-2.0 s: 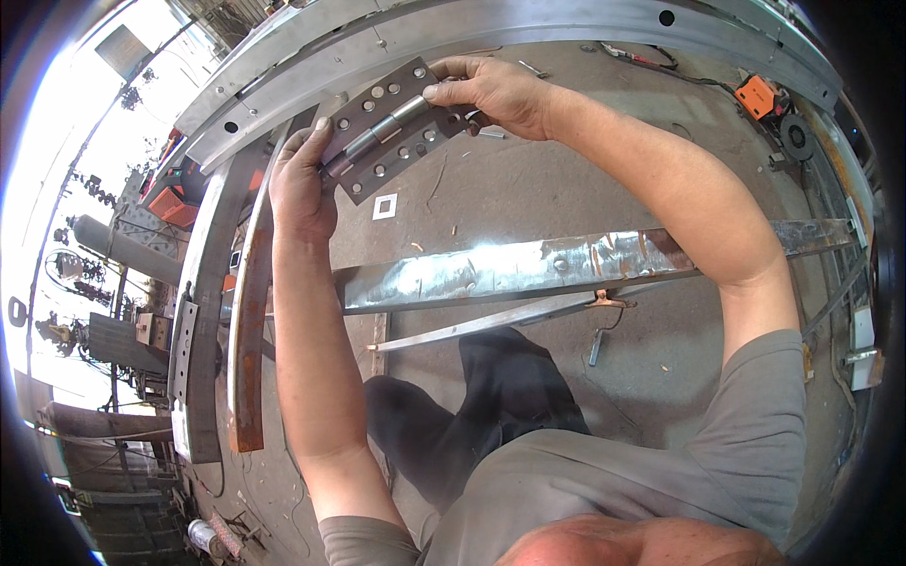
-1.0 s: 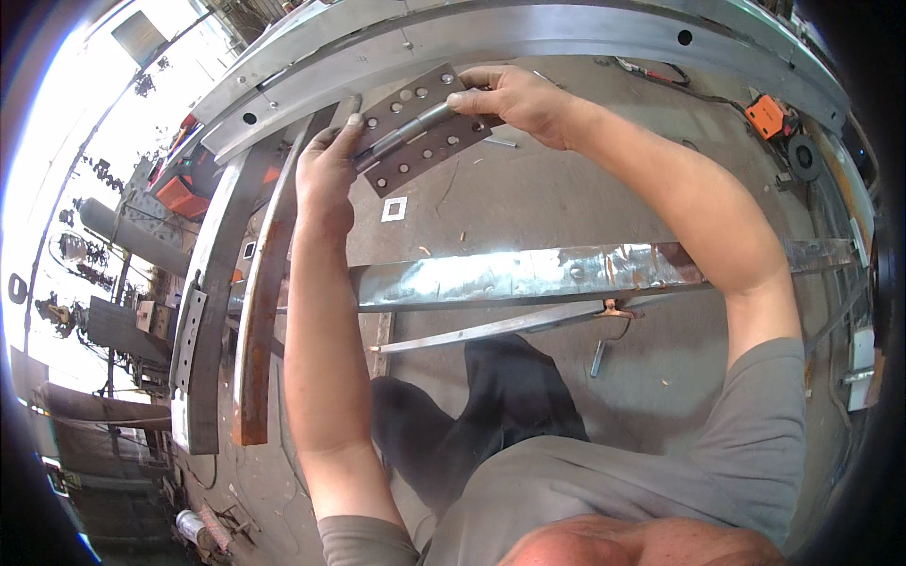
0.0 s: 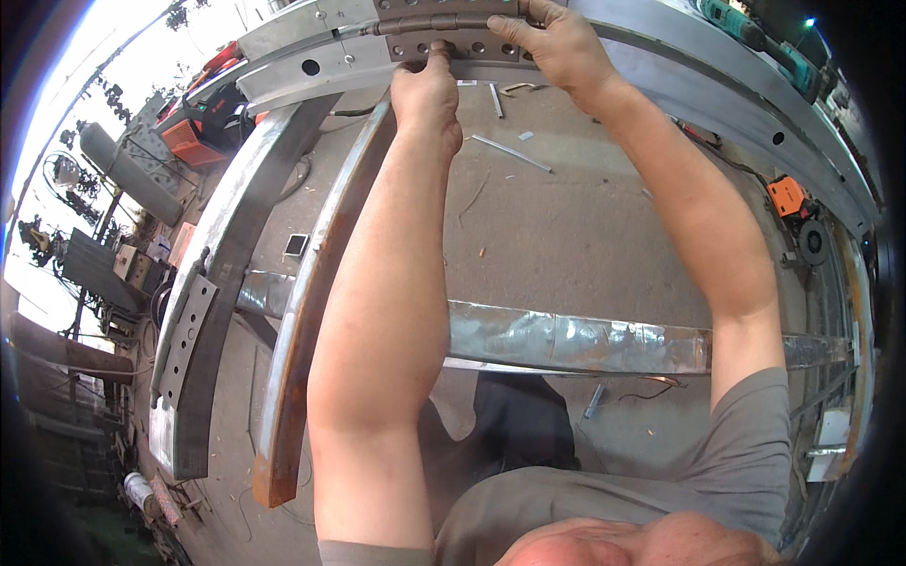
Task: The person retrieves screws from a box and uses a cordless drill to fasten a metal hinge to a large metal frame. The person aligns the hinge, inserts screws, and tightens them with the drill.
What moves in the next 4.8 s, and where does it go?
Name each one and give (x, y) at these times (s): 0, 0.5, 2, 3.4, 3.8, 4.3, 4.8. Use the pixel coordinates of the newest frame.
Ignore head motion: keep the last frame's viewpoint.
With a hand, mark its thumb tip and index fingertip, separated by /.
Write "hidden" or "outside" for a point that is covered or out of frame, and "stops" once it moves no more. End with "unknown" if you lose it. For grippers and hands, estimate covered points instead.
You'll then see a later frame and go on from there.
perforated steel hinge: (453, 27) (442, 27) (441, 41) (466, 48) (440, 34) (430, 36) (418, 40)
left hand: (438, 38)/(431, 56) (446, 44)/(410, 67) (421, 44)/(439, 81) (418, 26)/(436, 66) (411, 31)/(445, 74) (410, 44)/(441, 75) (423, 56)/(441, 65)
right hand: (492, 22)/(490, 19) (489, 22)/(492, 14) (493, 19)/(518, 15) outside (502, 30)/outside (495, 39)/(494, 28) (480, 44)/(482, 27)

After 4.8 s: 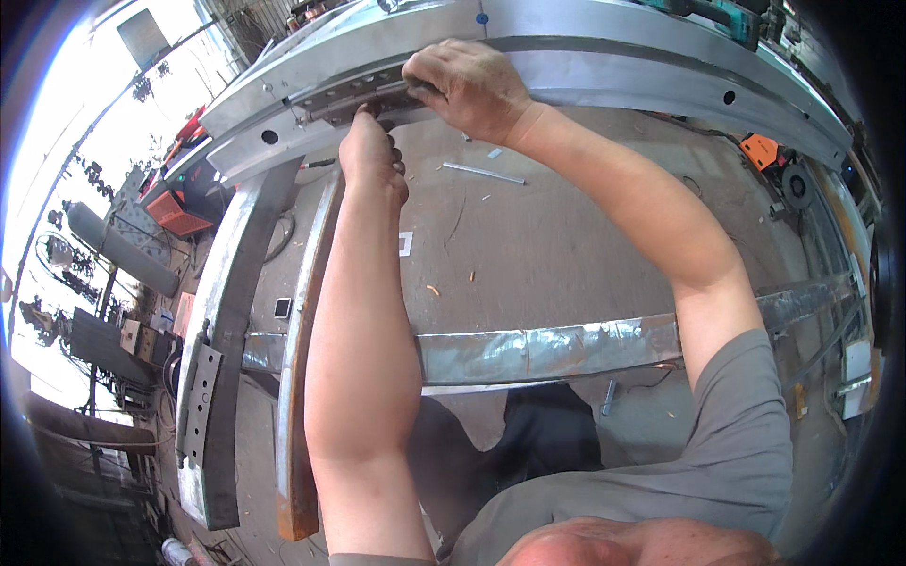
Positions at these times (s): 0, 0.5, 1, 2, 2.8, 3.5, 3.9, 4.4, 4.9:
perforated steel hinge: (357, 96) (324, 85) (243, 193) (226, 245) (226, 245) (226, 245) (226, 245) (226, 245) (232, 238)
teal cordless drill: (708, 14) (708, 14) (708, 14) (708, 14) outside (844, 346) (807, 340) (735, 516) (755, 443)
small metal screw: hidden hidden hidden hidden hidden (146, 129) (98, 114) hidden (249, 89)
left hand: (368, 108)/(386, 113) (398, 65)/(385, 67) (578, 263)/(520, 285) (403, 274)/(406, 246) (456, 311)/(458, 283) (98, 161)/(147, 132) (82, 119)/(116, 106) unknown
right hand: (414, 87)/(411, 71) (399, 54)/(403, 40) (276, 153)/(281, 161) outside (709, 9)/outside unknown

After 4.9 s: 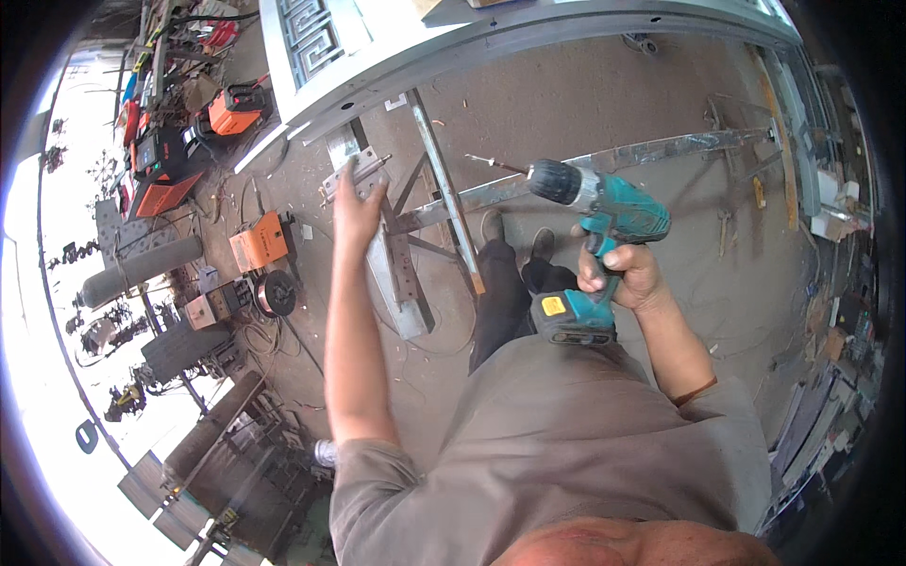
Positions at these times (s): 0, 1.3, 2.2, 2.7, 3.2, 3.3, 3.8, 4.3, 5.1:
perforated steel hinge: (357, 175) (370, 171) (391, 54) (405, 33) (408, 35) (412, 33) (422, 29) (438, 50) (441, 52)
teal cordless drill: (606, 215) (623, 258) (619, 258) (599, 251) (606, 189) (611, 174) (610, 145) (609, 137) (613, 136)
small metal screw: (478, 158) (547, 176) (551, 187) (520, 200) (552, 112) (589, 91) hidden hidden hidden
left hand: (389, 181)/(350, 154) (373, 180)/(375, 160) (413, 67)/(401, 44) (417, 53)/(423, 26) (417, 46)/(415, 25) (419, 43)/(416, 26) (422, 37)/(415, 18) (444, 40)/(439, 22) (449, 56)/(446, 42)
right hand: (613, 260)/(574, 231) (615, 296)/(592, 263) (612, 289)/(593, 261) (594, 270)/(569, 257) (601, 217)/(582, 186) (608, 199)/(589, 165) (622, 150)/(602, 115) (619, 141)/(601, 117) (622, 140)/(612, 135)

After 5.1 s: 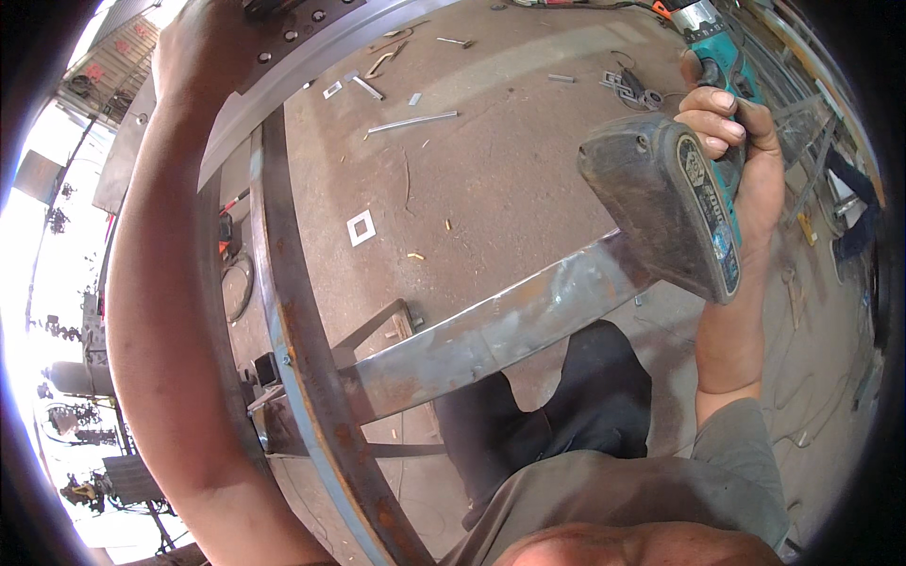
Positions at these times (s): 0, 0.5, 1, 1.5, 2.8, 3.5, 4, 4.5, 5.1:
perforated steel hinge: (294, 24) (255, 67) (226, 106) hidden (262, 68) (275, 46) stops
teal cordless drill: (715, 127) (711, 114) (715, 110) (715, 105) (710, 118) stops
left hand: outside (265, 23)/(247, 2) (258, 38)/(246, 13) (257, 36)/(241, 14) (253, 1)/(264, 5) (257, 27)/(243, 20) (253, 29)/(239, 21) (253, 30)/(243, 21) (270, 8)/(252, 12)
right hand: (750, 104)/(728, 97) (752, 108)/(727, 87) (761, 118)/(685, 58) stops

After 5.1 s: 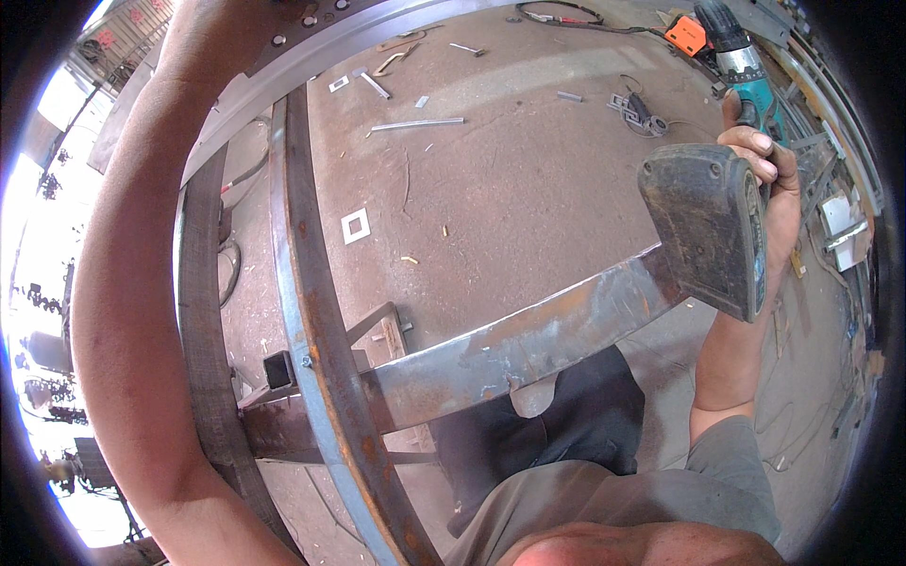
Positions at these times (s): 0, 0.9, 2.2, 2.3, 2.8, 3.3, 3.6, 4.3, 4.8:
perforated steel hinge: (316, 16) (314, 15) (313, 14) (317, 12) outside (333, 2) (334, 12) stops
teal cordless drill: (739, 144) (740, 144) (739, 141) (740, 142) (826, 145) (803, 68) (645, 93) (542, 79) (528, 84)
left hand: outside outside outside outside (301, 6)/outside (304, 3)/outside outside stops

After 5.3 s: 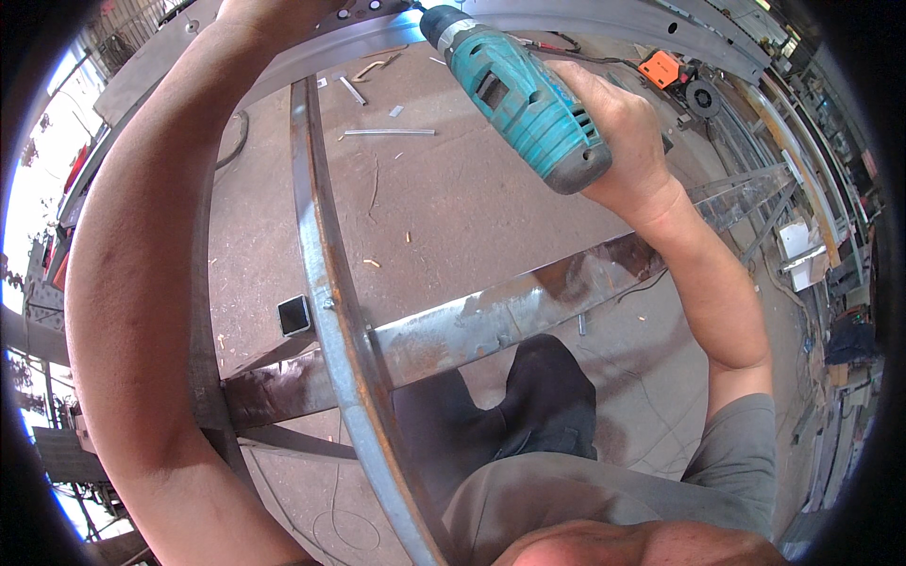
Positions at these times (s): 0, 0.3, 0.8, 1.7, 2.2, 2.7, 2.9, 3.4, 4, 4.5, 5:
teal cordless drill: (517, 99) (516, 98) (522, 84) (532, 90) (522, 94) (522, 80) (518, 78) (508, 92) (506, 95) (503, 99) (498, 103)
right hand: (540, 120)/(542, 73) (539, 123)/(542, 78) (549, 117)/(544, 70) (542, 125)/(541, 67) (537, 128)/(538, 79) (547, 116)/(542, 67) (559, 117)/(539, 63) (535, 119)/(534, 72) stops

